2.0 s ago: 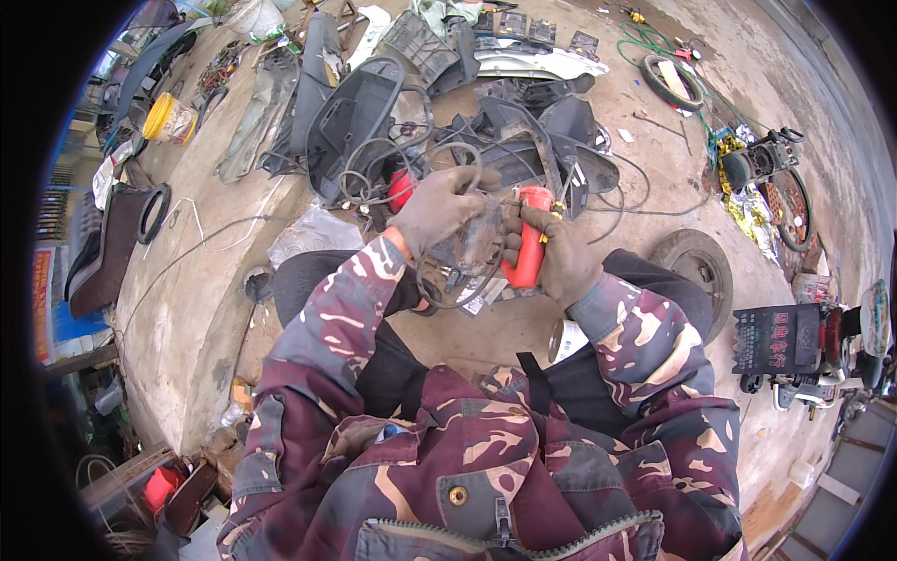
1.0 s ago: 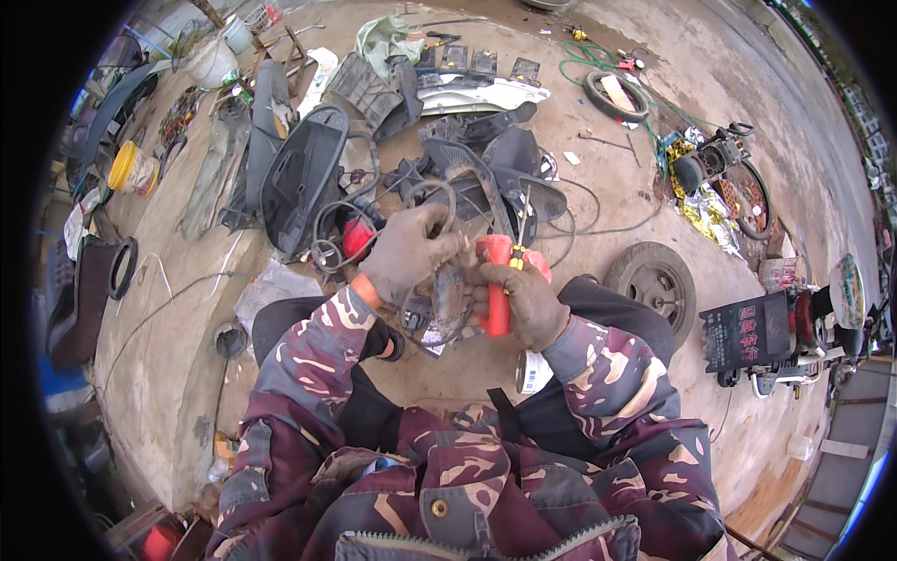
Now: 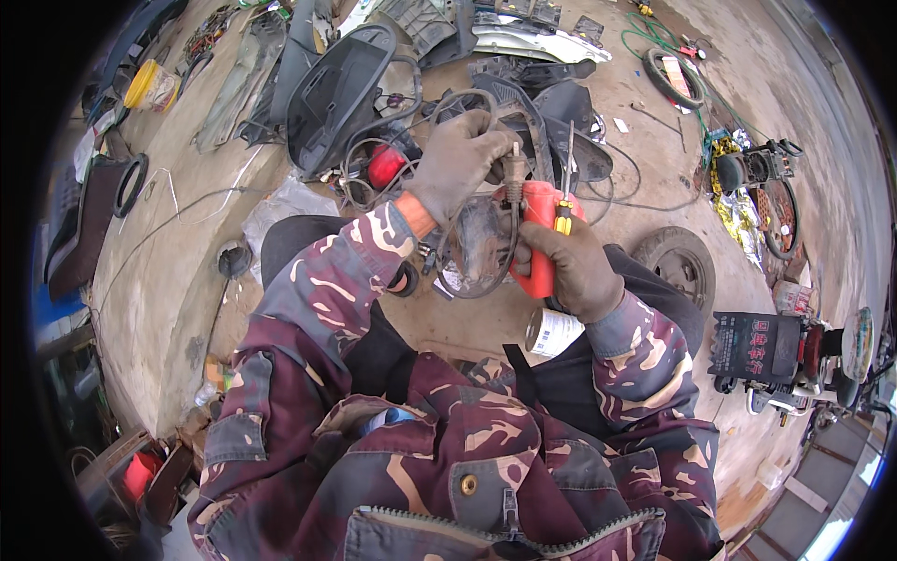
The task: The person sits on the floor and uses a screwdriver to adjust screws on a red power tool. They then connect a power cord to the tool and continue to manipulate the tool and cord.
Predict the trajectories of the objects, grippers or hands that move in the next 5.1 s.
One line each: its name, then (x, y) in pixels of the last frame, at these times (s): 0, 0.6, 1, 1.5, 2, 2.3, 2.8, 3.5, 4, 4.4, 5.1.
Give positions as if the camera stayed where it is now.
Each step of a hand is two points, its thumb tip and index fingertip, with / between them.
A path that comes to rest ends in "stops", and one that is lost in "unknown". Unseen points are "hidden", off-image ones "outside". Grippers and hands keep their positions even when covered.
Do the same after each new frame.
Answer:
red power saw: (513, 236) (522, 229) (531, 219) (553, 101) (767, 24) hidden hidden hidden hidden hidden outside
yellow-handled screwdriver: (565, 210) (576, 211) (592, 211) (589, 194) (748, 141) hidden hidden hidden hidden hidden outside
grey power cord with plug: (469, 292) (419, 211) (421, 189) (436, 161) outside hidden hidden hidden hidden hidden outside
left hand: (504, 135)/(513, 141) (429, 70)/(435, 73) (413, 67)/(427, 44) (432, 122)/(438, 119) outside unknown
right hand: (528, 227)/(516, 225) (532, 229)/(526, 229) (551, 215)/(543, 212) (554, 217)/(549, 223) (709, 133)/(698, 142) (867, 159)/(859, 151) (889, 247)/(884, 243) unknown

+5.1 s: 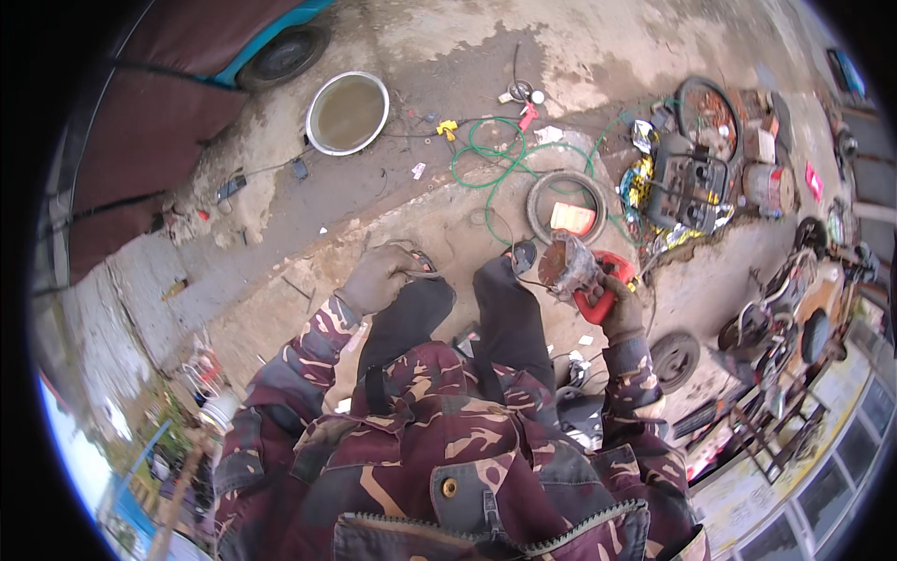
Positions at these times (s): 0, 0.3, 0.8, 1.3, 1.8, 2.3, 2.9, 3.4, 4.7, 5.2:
red power saw: (584, 275) (571, 271) (553, 286) (557, 291) (549, 296) (495, 257) stops
yellow-handled screwdriver: (634, 283) (616, 291) (593, 328) (577, 328) (561, 339) (545, 322) (521, 296) stops
grey power cord with plug: (428, 273) (443, 240) (448, 221) (485, 226) (491, 222) (462, 194) (454, 200) (459, 201) (463, 195) (457, 207)
left hand: (404, 277)/(418, 269) (408, 262)/(420, 257) (417, 242)/(424, 239) (463, 229)/(469, 229) (472, 222)/(479, 224) (470, 244)/(475, 242) (474, 209)/(486, 203) (477, 136)/(481, 137) (445, 131)/(443, 125) (436, 145)/(434, 140)
right hand: (608, 275)/(602, 270) (590, 284)/(586, 279) (576, 309)/(575, 304) (569, 308)/(569, 305) (557, 325)/(560, 326) (527, 243)/(525, 241) (480, 194)/(476, 183) (487, 189)/(483, 175) (492, 188)/(488, 186) (442, 174)/(445, 176)

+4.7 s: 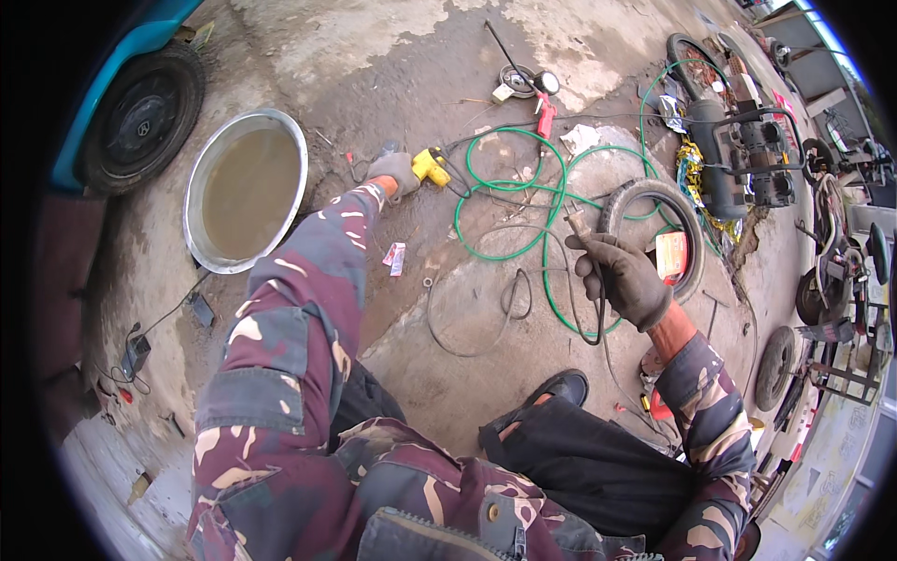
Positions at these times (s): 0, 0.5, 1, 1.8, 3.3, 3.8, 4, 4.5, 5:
grey power cord with plug: (526, 280) (507, 304) (465, 306) (501, 305) (497, 321) (495, 322) (496, 323) (502, 326) (504, 324)
yellow extension socket: (429, 167) (435, 182) (448, 207) (484, 195) (510, 190) (508, 196) (513, 197) (521, 198) (525, 200)
thin black cable with plug: hidden (362, 210) (405, 234) (406, 292) stops
left hand: (416, 178)/(407, 171) (415, 199)/(407, 193) (432, 227)/(420, 220) (433, 207)/(429, 205) (518, 168)/(512, 187) (518, 171)/(514, 193) (523, 173)/(518, 194) (530, 180)/(522, 196) (539, 192)/(532, 206)
right hand: (589, 245)/(571, 245) (454, 250)/(455, 254) (470, 195)/(452, 212) (506, 182)/(492, 197) (505, 234)/(504, 239) (505, 236)/(509, 240) (505, 237)/(513, 242) (518, 239)/(527, 240) (520, 241)/(528, 243)

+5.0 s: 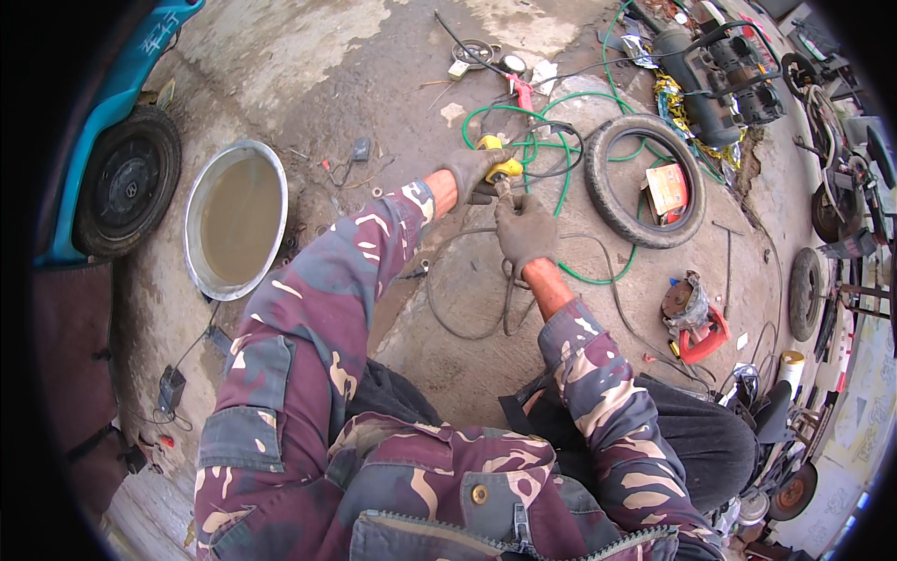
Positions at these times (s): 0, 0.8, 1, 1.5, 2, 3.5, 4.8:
grey power cord with plug: (509, 292) (502, 292) (501, 295) (517, 258) stops
yellow extension socket: (500, 163) (502, 161) (502, 157) (457, 166) (443, 187) stops
left hand: (511, 151)/(509, 167) (513, 167)/(509, 180) (511, 164)/(509, 176) (455, 169)/(459, 187) (419, 202)/(397, 211) (375, 120)/(373, 132) (378, 112)/(377, 124)
right hand: (502, 203)/(513, 205) (506, 203)/(513, 209) (504, 201)/(509, 206) (503, 212)/(520, 204) (744, 302)/(733, 309) (733, 312)/(712, 316) (741, 315)/(723, 313)

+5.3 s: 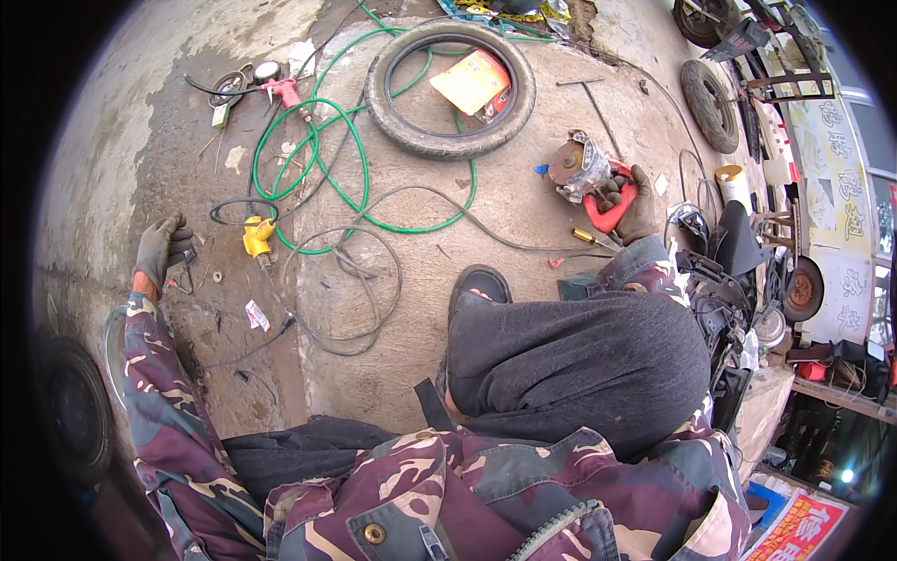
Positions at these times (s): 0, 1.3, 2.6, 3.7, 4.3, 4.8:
left hand: (176, 213)/(184, 221) (182, 215)/(190, 221) (183, 205)/(190, 212) (184, 203)/(191, 210) (197, 207)/(203, 220) (249, 249)/(247, 261)
right hand: (636, 165)/(617, 175) (615, 173)/(606, 172) (623, 168)/(614, 170) (630, 166)/(625, 172) (622, 160)/(613, 167) (630, 159)/(621, 164)

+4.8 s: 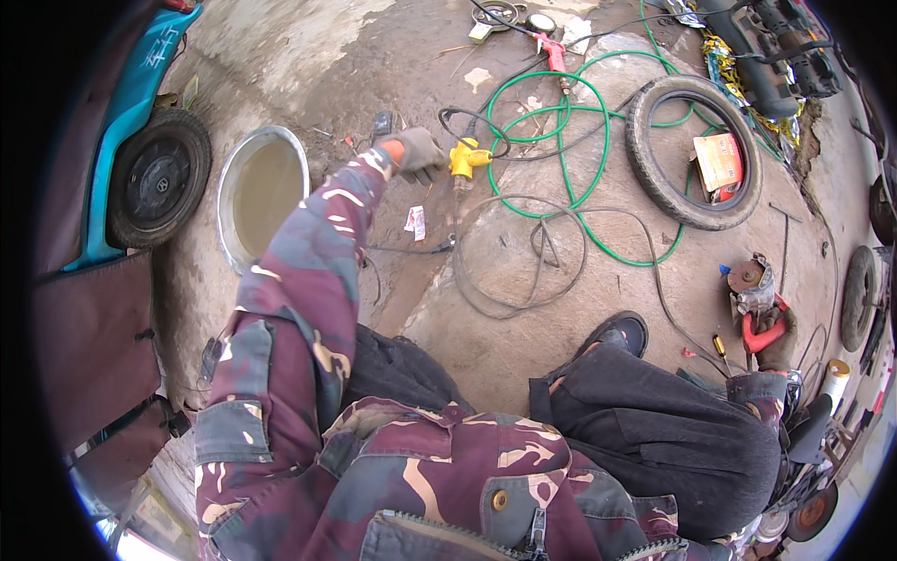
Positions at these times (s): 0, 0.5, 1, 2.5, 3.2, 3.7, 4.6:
grey power cord with plug: (541, 236) (541, 233) (543, 230) (559, 265) (609, 267) (609, 276) (594, 295)
yellow extension socket: (467, 158) (466, 157) (464, 154) (518, 160) (553, 158) (551, 171) (542, 194)
left hand: (450, 163)/(439, 171) (462, 173)/(470, 181) (450, 168)/(468, 178) (523, 171)/(550, 185) (584, 181)/(603, 209) (545, 152)/(549, 176) (535, 155)/(526, 143)
right hand: (787, 308)/(778, 306) (786, 307)/(775, 303) (783, 305)/(775, 310) (788, 285)/(787, 275) (590, 211)/(596, 222) (574, 222)/(585, 243) (557, 248)/(573, 268)

